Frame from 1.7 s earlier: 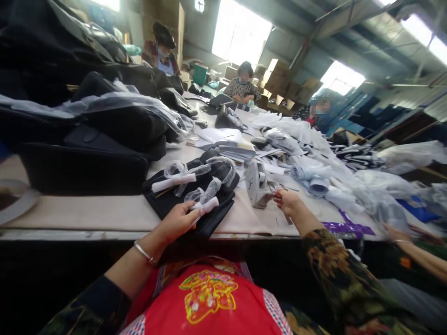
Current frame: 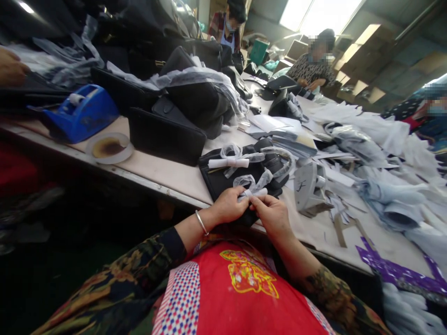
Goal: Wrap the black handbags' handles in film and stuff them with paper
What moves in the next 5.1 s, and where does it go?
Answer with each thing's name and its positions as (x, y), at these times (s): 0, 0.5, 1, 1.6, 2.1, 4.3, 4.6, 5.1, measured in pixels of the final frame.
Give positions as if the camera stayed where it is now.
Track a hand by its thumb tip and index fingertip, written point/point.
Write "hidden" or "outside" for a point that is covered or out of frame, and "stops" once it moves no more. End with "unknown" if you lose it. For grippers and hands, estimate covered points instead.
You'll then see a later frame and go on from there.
black leather handbag with flap and wrapped straps: (241, 180) (240, 179) (239, 177) (241, 179) (243, 179) (257, 181) (263, 188) (260, 185)
left hand: (249, 199)/(247, 201) (249, 201)/(248, 202) (249, 200)/(247, 197) (252, 196)/(252, 199) (252, 189)/(249, 193) (248, 203)/(254, 209) (249, 191)/(251, 167) (236, 190)/(234, 180)
right hand: (251, 197)/(252, 205) (250, 195)/(255, 207) (250, 194)/(256, 205) (252, 196)/(254, 199) (252, 192)/(257, 197) (254, 199)/(255, 175) (288, 202)/(301, 182) (291, 182)/(287, 189)

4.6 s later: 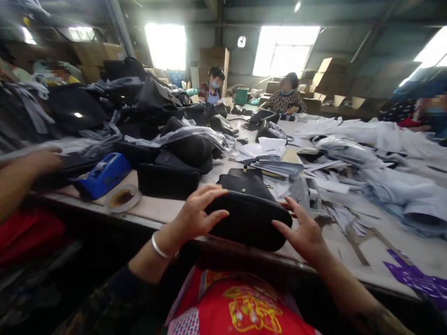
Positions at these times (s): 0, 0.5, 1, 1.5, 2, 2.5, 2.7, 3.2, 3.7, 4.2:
black leather handbag with flap and wrapped straps: (246, 210) (245, 208) (242, 206) (227, 193) (233, 201) (239, 203) (239, 203) (241, 204) (245, 201) (246, 202)
left hand: (228, 215)/(228, 194) (224, 216)/(222, 207) (222, 218)/(220, 211) (212, 184)/(209, 186) (218, 192)/(219, 193) (221, 188)/(224, 187) (231, 174)/(226, 179) (229, 180)/(226, 179) (257, 176)/(252, 179) (251, 176)/(250, 178)
right hand: (276, 220)/(283, 198) (271, 200)/(272, 207) (216, 181)/(223, 180) (224, 163)/(227, 169) (223, 163)/(224, 167) (258, 190)/(259, 195) (258, 189)/(255, 190) (261, 186)/(254, 182) (263, 189)/(255, 181) (260, 176)/(260, 174)

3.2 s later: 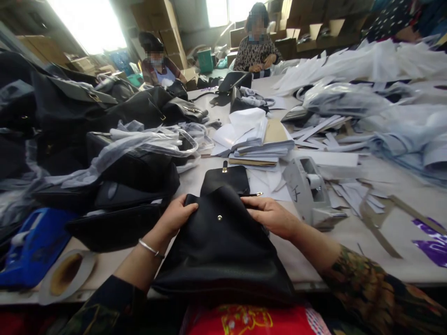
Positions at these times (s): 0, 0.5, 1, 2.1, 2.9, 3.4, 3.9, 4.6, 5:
black leather handbag with flap and wrapped straps: (222, 242) (224, 244) (226, 243) (223, 239) (226, 235) (223, 249) (202, 258) (190, 266) (193, 261)
left hand: (200, 203)/(197, 199) (232, 196)/(228, 197) (225, 197)/(226, 195) (247, 190)/(246, 192) (239, 185)/(235, 190) (211, 211)/(213, 194) (172, 306)/(170, 298) outside/(156, 299) (168, 256)/(179, 234)
right hand: (242, 213)/(231, 204) (247, 209)/(234, 199) (239, 187)/(239, 182) (252, 241)/(254, 234) (272, 246)/(262, 234) (272, 267)/(257, 282) (266, 271)/(258, 283) (175, 211)/(179, 204) (171, 205)/(172, 200)

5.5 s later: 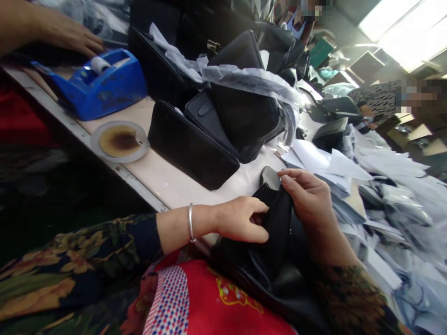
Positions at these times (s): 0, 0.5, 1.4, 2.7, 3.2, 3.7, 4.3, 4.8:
black leather handbag with flap and wrapped straps: (279, 256) (280, 246) (288, 260) (275, 268) (275, 263) (267, 242) (281, 230) (280, 228)
left hand: (265, 236)/(265, 226) (267, 196)/(263, 203) (271, 203)/(268, 200) (274, 247)/(246, 234) (243, 256)/(231, 259) (278, 225)/(273, 210) (273, 236)/(284, 204) (265, 234)/(293, 209)
right hand: (280, 179)/(278, 176) (300, 259)/(283, 218) (237, 297)/(242, 291) (264, 186)/(268, 187) (259, 179)/(263, 184) (250, 183)/(251, 184) (303, 209)/(300, 208) (310, 220)/(302, 214)

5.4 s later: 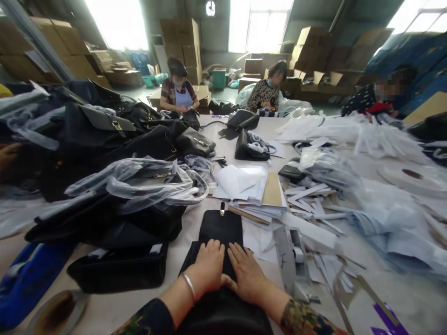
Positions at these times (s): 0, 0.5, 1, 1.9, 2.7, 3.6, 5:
black leather handbag with flap and wrapped straps: (220, 274) (219, 264) (219, 264) (213, 278) (218, 269) stops
thin white tissue paper sheet: (248, 180) (250, 177) (242, 202) (226, 259) (220, 261) (218, 259) (223, 262)
left hand: (228, 288)/(225, 250) (233, 291)/(228, 251) (233, 290)/(228, 250) (201, 258)/(194, 250) (195, 251)/(192, 235) (201, 258)/(191, 241) (222, 280)/(226, 248)
right hand: (227, 282)/(227, 252) (262, 181)/(262, 179) unknown

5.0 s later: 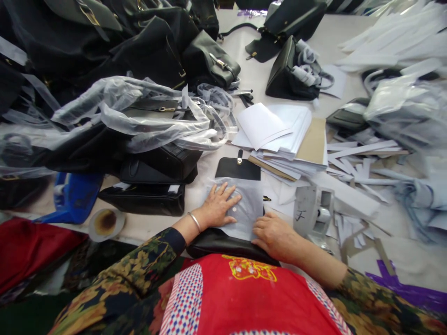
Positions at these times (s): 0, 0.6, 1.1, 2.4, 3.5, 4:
thin white tissue paper sheet: (236, 207) (235, 209) (233, 211) stops
left hand: (234, 222)/(242, 197) (233, 224)/(231, 191) (214, 230)/(223, 209) (220, 267)/(209, 253) (218, 219)/(227, 201) (211, 220)/(211, 220)
right hand: (252, 238)/(255, 236) (238, 203)/(240, 188) (234, 216)/(231, 198) (229, 210)/(226, 194) stops

